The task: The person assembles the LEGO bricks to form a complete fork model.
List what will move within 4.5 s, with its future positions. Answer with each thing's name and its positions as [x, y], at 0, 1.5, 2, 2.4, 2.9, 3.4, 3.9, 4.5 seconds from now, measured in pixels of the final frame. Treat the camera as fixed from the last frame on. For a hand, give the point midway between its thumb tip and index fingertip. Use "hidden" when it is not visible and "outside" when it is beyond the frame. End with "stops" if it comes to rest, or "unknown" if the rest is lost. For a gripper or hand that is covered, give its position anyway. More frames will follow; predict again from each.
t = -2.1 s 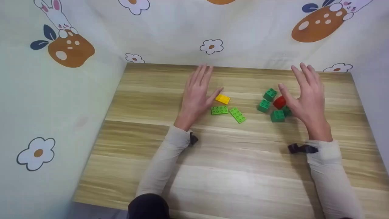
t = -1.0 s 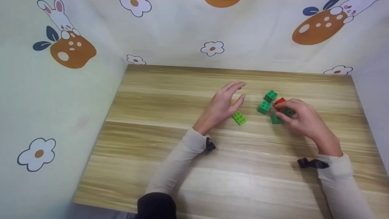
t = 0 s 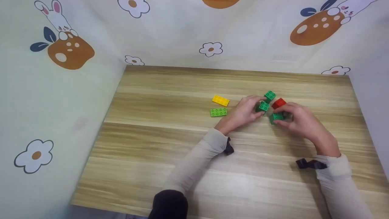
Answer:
green 2x2 brick: [263, 107] [246, 102] [239, 110] [231, 119] [233, 120] stops
green 2x2 brick: [276, 118] [269, 117] [263, 113] [257, 113] [251, 111] [243, 111] [238, 116] [236, 115]
left hand: [263, 107] [244, 103] [236, 110] [228, 120] [229, 122] [229, 124] [230, 121] [231, 120]
right hand: [272, 120] [267, 117] [261, 114] [255, 116] [250, 113] [241, 114] [236, 118] [234, 118]

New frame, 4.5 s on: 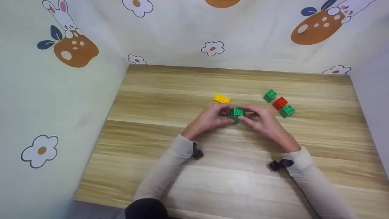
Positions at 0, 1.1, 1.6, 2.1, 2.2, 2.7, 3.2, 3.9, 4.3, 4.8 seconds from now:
green 2x2 brick: [235, 119] [235, 120] [235, 120] [236, 120] [236, 120] [239, 114] [249, 102] [244, 96] stops
green 2x2 brick: [238, 113] [237, 113] [237, 113] [238, 114] [238, 113] [243, 106] [254, 95] [245, 89] stops
left hand: [232, 118] [233, 119] [233, 119] [233, 120] [233, 120] [231, 115] [220, 113] [213, 113] stops
right hand: [235, 116] [234, 116] [234, 116] [235, 117] [235, 117] [241, 111] [252, 98] [244, 91] [247, 97] [242, 118]

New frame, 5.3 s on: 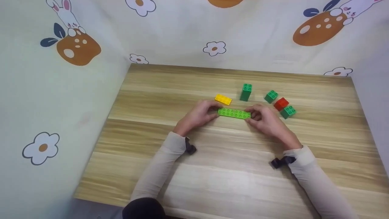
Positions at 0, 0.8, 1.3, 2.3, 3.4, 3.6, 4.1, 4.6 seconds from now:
green 2x2 brick: [288, 111] [288, 111] [289, 111] [290, 111] [285, 109] [282, 109] [271, 110] [260, 109]
right hand: [243, 118] [244, 116] [264, 104] [283, 108] [280, 108] [277, 108] [266, 110] [257, 110]

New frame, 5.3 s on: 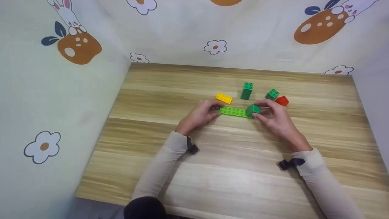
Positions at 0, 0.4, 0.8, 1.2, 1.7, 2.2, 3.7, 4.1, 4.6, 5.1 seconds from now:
right hand: [251, 112] [250, 113] [248, 113] [248, 113] [246, 112] [246, 113] [250, 107] [270, 96] [276, 98] [276, 99]

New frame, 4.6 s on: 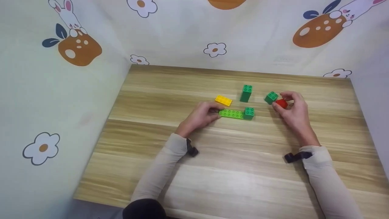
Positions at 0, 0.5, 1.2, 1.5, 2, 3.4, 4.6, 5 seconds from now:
red square brick: [281, 104] [281, 104] [282, 99] [282, 97] [274, 97] [246, 100] [239, 110] [239, 110]
right hand: [275, 101] [275, 102] [276, 97] [276, 95] [268, 96] [242, 101] [233, 112] [233, 112]

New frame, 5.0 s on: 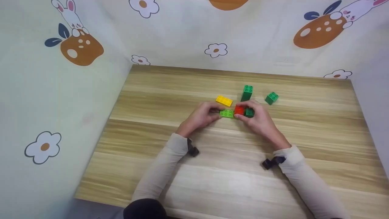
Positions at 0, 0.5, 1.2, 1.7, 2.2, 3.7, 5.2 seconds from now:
right hand: [234, 112] [233, 112] [232, 113] [233, 114] [232, 114] [266, 94] [270, 95]

